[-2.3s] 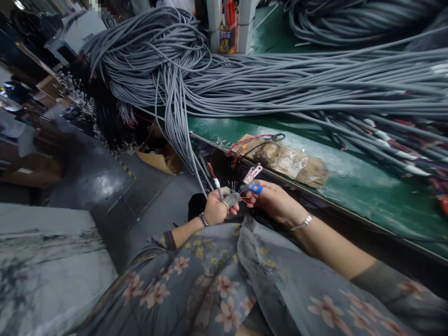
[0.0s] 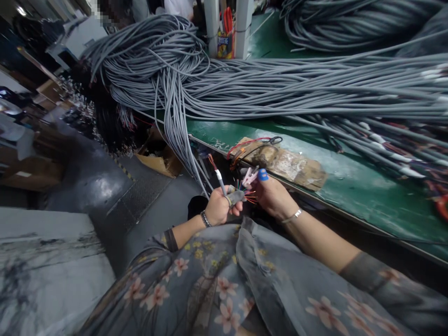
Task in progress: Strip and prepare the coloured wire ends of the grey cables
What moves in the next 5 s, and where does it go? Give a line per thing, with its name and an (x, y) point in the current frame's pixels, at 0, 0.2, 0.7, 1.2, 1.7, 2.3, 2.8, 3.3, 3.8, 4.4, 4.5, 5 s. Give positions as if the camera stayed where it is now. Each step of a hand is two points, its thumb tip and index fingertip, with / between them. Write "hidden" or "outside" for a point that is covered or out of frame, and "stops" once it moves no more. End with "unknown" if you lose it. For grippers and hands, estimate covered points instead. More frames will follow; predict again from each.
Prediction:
left hand: (246, 189)/(240, 199) (249, 189)/(241, 199) (242, 192)/(237, 202) (244, 187)/(238, 197) (245, 189)/(238, 200) (241, 186)/(237, 196) (242, 188)/(237, 197) (237, 188)/(235, 196) (241, 187)/(236, 194) (247, 197)/(236, 205) (250, 200)/(238, 207) (244, 193)/(236, 203)
right hand: (260, 170)/(246, 180) (260, 167)/(248, 177) (255, 167)/(249, 175) (259, 169)/(247, 180) (258, 164)/(246, 174) (258, 169)/(247, 179) (258, 165)/(247, 173) (254, 170)/(247, 175) (255, 167)/(245, 173) (249, 192)/(247, 197) (246, 194)/(247, 198) (251, 192)/(246, 196)

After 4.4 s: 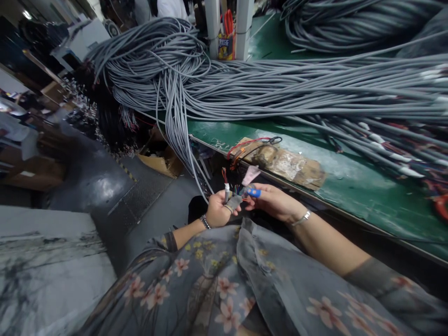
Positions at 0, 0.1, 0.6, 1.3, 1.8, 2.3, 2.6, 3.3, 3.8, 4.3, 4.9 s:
left hand: (247, 196)/(236, 204) (250, 199)/(238, 206) (244, 192)/(236, 203) (242, 191)/(239, 204) (240, 192)/(237, 203) (247, 189)/(243, 200) (247, 189)/(242, 200) (246, 193)/(242, 202) (248, 187)/(241, 199) (242, 189)/(238, 199) (245, 187)/(238, 198)
right hand: (249, 191)/(247, 196) (246, 193)/(248, 197) (251, 191)/(246, 195) (242, 193)/(243, 196) (246, 185)/(254, 192) (256, 171)/(246, 180) (257, 167)/(246, 177) (254, 168)/(248, 175) (255, 164)/(246, 172) (253, 170)/(245, 176) (254, 169)/(246, 177)

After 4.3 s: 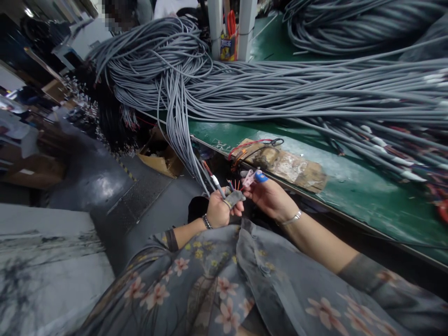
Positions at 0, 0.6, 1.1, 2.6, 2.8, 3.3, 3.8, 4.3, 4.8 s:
grey cable with coloured wire ends: (212, 189) (212, 191) (212, 194) (208, 201) (207, 201) (208, 197) (207, 199) (206, 194) (208, 199)
left hand: (243, 190)/(239, 201) (246, 188)/(238, 199) (240, 194)/(244, 199) (256, 209)/(244, 211) (256, 210)/(246, 211) (242, 194)/(239, 202) (249, 200)/(240, 208) (238, 194)/(232, 200) (247, 198)/(239, 208)
right hand: (254, 171)/(246, 177) (255, 170)/(247, 178) (258, 184)/(251, 189) (244, 201)/(244, 203) (242, 202)/(244, 203) (243, 199)/(249, 202) (239, 197)/(245, 200) (245, 195)/(248, 196) (238, 196)/(244, 198)

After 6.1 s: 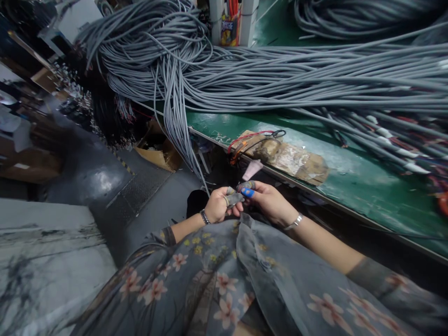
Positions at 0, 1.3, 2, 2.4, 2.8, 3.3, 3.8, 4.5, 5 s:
grey cable with coloured wire ends: (207, 191) (208, 192) (209, 192) (208, 192) (207, 193) (207, 192) (206, 190) (205, 184) (207, 182)
left hand: (245, 192)/(236, 201) (248, 195)/(237, 204) (250, 197)/(239, 206) (245, 193)/(238, 200) (244, 192)/(236, 201) (245, 193)/(238, 201) (242, 190)/(236, 200) (241, 192)/(233, 198) (246, 187)/(238, 192)
right hand: (239, 191)/(241, 192) (239, 192)/(244, 194) (239, 192)/(244, 194) (248, 185)/(254, 190) (237, 193)/(242, 194) (239, 192)/(243, 194) (241, 189)/(245, 192) (261, 167)/(254, 178) (260, 159)/(245, 173)

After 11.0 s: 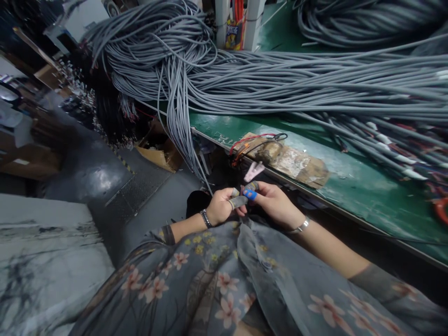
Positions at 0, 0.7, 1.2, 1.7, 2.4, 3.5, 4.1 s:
left hand: (252, 197)/(242, 205) (240, 187)/(234, 193) (246, 191)/(237, 200) (245, 192)/(238, 198) (247, 194)/(238, 202) (247, 192)/(238, 200) (249, 185)/(241, 193)
right hand: (244, 192)/(246, 196) (241, 198)/(246, 201) (246, 189)/(246, 190) (248, 192)/(245, 190) (252, 184)/(253, 185) (265, 164)/(255, 177) (257, 164)/(250, 175)

